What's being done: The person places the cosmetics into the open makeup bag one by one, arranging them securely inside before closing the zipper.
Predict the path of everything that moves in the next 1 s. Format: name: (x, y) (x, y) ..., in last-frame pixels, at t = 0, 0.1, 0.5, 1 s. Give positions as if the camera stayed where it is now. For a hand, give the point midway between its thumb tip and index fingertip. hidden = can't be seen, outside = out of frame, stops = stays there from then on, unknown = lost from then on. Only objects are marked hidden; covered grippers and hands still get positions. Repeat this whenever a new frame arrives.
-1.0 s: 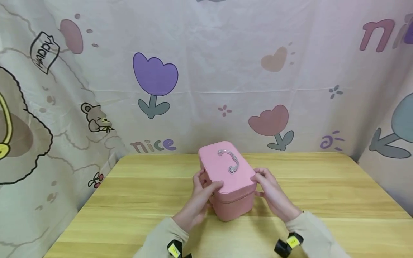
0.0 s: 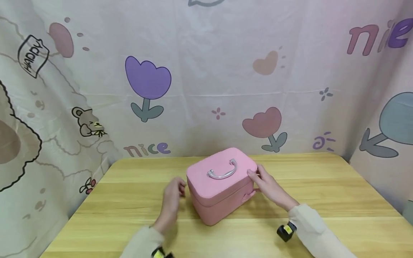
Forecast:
pink makeup case with silver handle: (221, 185) (222, 185) (223, 167) (223, 156)
right hand: (246, 169) (246, 172) (244, 162) (243, 150)

